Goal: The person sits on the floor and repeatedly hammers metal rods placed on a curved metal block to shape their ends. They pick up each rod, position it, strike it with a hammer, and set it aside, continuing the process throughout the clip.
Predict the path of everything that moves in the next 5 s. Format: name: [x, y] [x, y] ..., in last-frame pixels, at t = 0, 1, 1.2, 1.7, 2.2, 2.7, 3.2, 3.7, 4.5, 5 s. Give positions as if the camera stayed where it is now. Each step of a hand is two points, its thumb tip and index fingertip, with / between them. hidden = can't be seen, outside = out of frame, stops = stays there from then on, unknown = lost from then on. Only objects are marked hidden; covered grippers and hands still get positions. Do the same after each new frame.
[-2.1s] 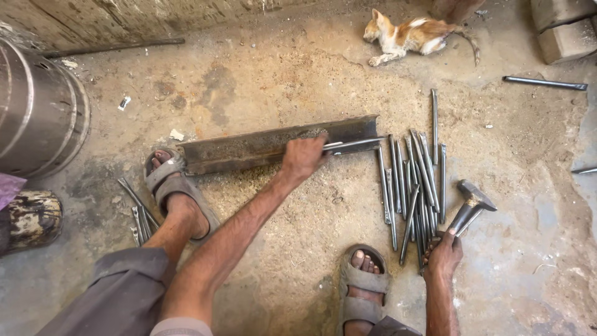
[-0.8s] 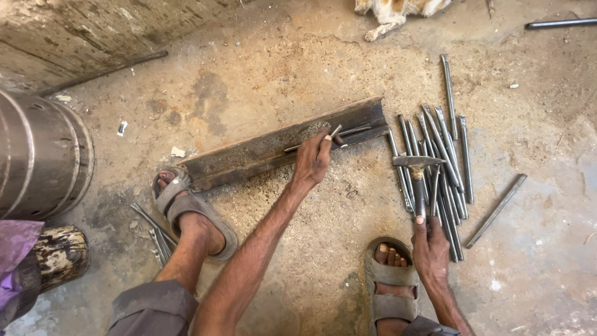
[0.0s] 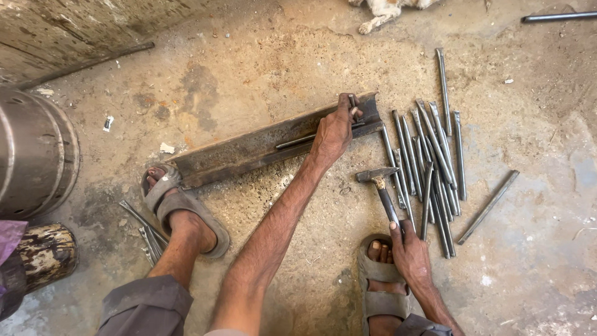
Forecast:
metal hammer with dark handle: [383, 194] [358, 185] [341, 202] [335, 205] [334, 193] [334, 179] [329, 195] [326, 195] stops
short thin metal punch: [353, 105] [340, 98] [342, 100] hidden hidden hidden hidden hidden [347, 91] [345, 104]
steel rod with flattened end: [315, 136] [315, 136] [315, 136] [315, 136] [315, 136] [315, 136] [311, 129] [310, 130] [302, 132] [302, 132]
left hand: [351, 109]/[352, 94] [341, 105]/[334, 89] [343, 106]/[331, 87] [324, 122]/[318, 118] unknown
right hand: [396, 224]/[400, 225] [366, 229]/[367, 227] [349, 231]/[354, 233] [348, 224]/[353, 226] unknown

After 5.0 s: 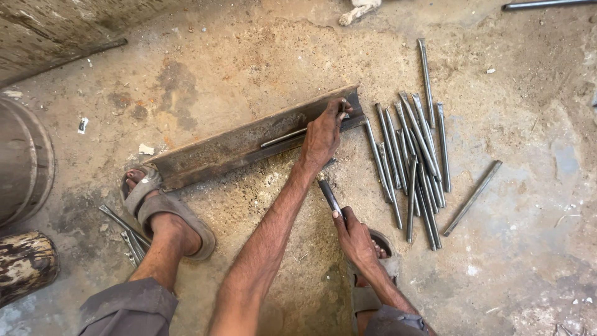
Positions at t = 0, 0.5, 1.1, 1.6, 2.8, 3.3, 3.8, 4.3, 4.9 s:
metal hammer with dark handle: [326, 189] [326, 190] [327, 191] [326, 190] [386, 143] [384, 129] [418, 100] [400, 114] [412, 90]
left hand: [339, 114]/[347, 100] [336, 118]/[338, 95] [335, 120]/[337, 97] [333, 116]/[336, 93] [331, 117]/[331, 98] [336, 121]/[346, 98] stops
right hand: [337, 214]/[339, 219] [337, 215]/[338, 219] [337, 216]/[339, 217] [338, 215]/[340, 216] [394, 179]/[391, 193] [396, 173]/[397, 181] [412, 162]/[406, 170] [398, 158]/[395, 163] [404, 152]/[401, 163]

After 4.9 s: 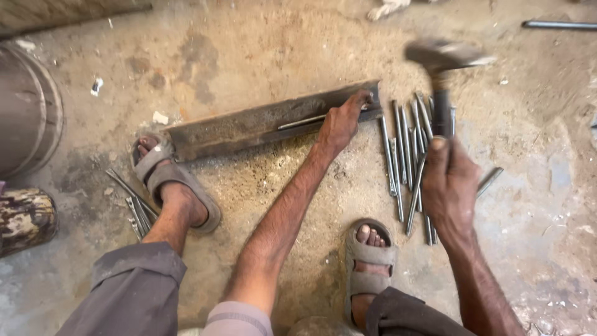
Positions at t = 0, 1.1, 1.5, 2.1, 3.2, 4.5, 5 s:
metal hammer with dark handle: [441, 86] [459, 85] [443, 117] [397, 181] [390, 192] [435, 230] [418, 217]
short thin metal punch: [368, 99] [370, 98] [356, 95] [347, 137] [325, 149] stops
steel rod with flattened end: [322, 118] [322, 118] [322, 118] [322, 118] [189, 130] [106, 229] [106, 229]
left hand: [351, 107]/[365, 86] [351, 107]/[366, 86] [347, 99]/[356, 88] [348, 133]/[346, 122] [170, 148]/[167, 146] [369, 169]/[400, 163] [359, 165]/[398, 169]
right hand: [428, 143]/[420, 154] [439, 141]/[429, 154] [441, 163]/[428, 182] [404, 212]/[397, 224] [396, 220]/[392, 232] [436, 263]/[425, 272] [421, 250]/[410, 260]

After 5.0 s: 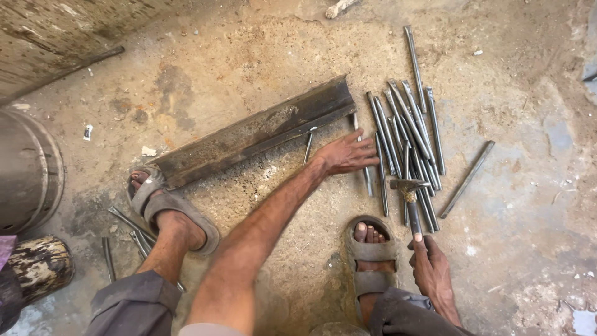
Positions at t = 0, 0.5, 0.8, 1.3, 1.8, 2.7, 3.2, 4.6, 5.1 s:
metal hammer with dark handle: [411, 203] [408, 202] [403, 204] [397, 204] [396, 204] [392, 204] [390, 204] [387, 182] [382, 97]
short thin metal punch: [308, 147] [308, 147] [308, 147] [308, 147] [308, 147] [323, 96] [329, 93] [332, 91] [339, 89]
steel rod with flattened end: [362, 154] [305, 111] [301, 117] [298, 121] [292, 124] stops
left hand: [346, 162]/[384, 159] [302, 114]/[314, 102] [294, 128]/[309, 113] [287, 132]/[306, 116] [306, 159]/[297, 141] [321, 104]/[325, 93] [323, 101]/[326, 90] [323, 105]/[325, 80] [325, 103]/[331, 79]
right hand: [419, 237]/[411, 249] [415, 236]/[408, 249] [411, 236]/[404, 250] [406, 236]/[399, 249] [404, 238]/[398, 250] [400, 235]/[396, 249] [399, 234]/[395, 249] [400, 216]/[398, 226] [412, 153]/[409, 161]

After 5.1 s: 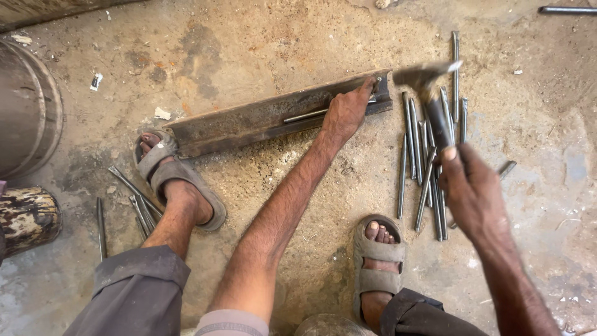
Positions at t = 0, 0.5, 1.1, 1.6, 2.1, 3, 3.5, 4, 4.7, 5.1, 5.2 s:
metal hammer with dark handle: [432, 101] [446, 49] [419, 80] [431, 57] [476, 45] [422, 205] [413, 210] [412, 208] [419, 195] [402, 173] [401, 174]
short thin metal punch: [377, 84] [380, 82] [381, 79] [380, 80] [374, 85] [344, 103] [339, 97] [328, 88] [53, 209] [243, 157] [306, 162]
steel rod with flattened end: [326, 111] [326, 111] [326, 111] [326, 111] [326, 111] [329, 110] [330, 110] [331, 111] [93, 237] hidden hidden
steel rod with flattened end: [403, 176] [403, 176] [403, 176] [403, 176] [403, 176] [403, 176] [403, 176] [403, 176] [403, 176] [389, 167] [386, 164]
left hand: [358, 96]/[370, 72] [360, 96]/[372, 73] [359, 92]/[371, 70] [362, 91]/[374, 66] [358, 97]/[368, 74] [336, 117]/[327, 101] [322, 115]/[322, 92] [325, 112]/[325, 98] [91, 219]/[58, 217] [254, 169]/[246, 154] [311, 176]/[305, 162]
right hand: [454, 163]/[445, 169] [452, 108]/[444, 123] [443, 118]/[442, 131] [444, 117]/[435, 134] [461, 109]/[452, 118] [432, 240]/[424, 254] [423, 242]/[417, 258] [422, 243]/[414, 258] [410, 226]/[422, 230] [397, 204]/[418, 203] [400, 203]/[418, 202]

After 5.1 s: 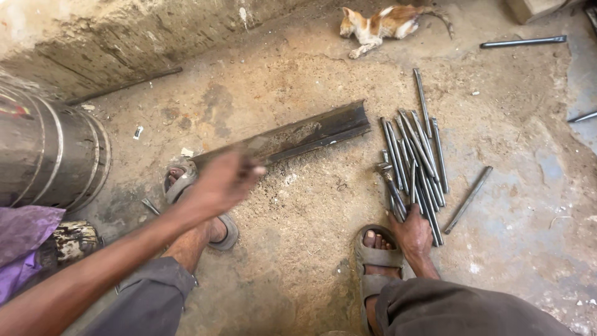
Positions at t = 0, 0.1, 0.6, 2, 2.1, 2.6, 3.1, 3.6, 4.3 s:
metal hammer with dark handle: [391, 187] [391, 188] [378, 170] [386, 190] [386, 180] [358, 131] [366, 132] [385, 187] [386, 193]
short thin metal punch: [248, 168] [299, 172] [350, 155] [336, 117] [329, 116] [299, 131] [315, 128] [346, 117] [351, 118]
steel rod with flattened end: [378, 181] [374, 179] [356, 169] [319, 137] stops
left hand: [257, 176]/[251, 167] [303, 183]/[298, 174] [360, 175]/[355, 169] [334, 124]/[337, 121] [329, 124]/[331, 120] [304, 135]/[307, 127] [317, 135]/[321, 126] [340, 125]/[346, 116] [342, 127]/[349, 114]
right hand: [390, 215]/[410, 213] [393, 214]/[410, 212] [365, 207]/[369, 206] [382, 216]/[384, 221] [391, 205]/[387, 212] [373, 155]/[378, 161] [380, 157]/[381, 163] [397, 211]/[396, 218] [397, 219]/[399, 223]

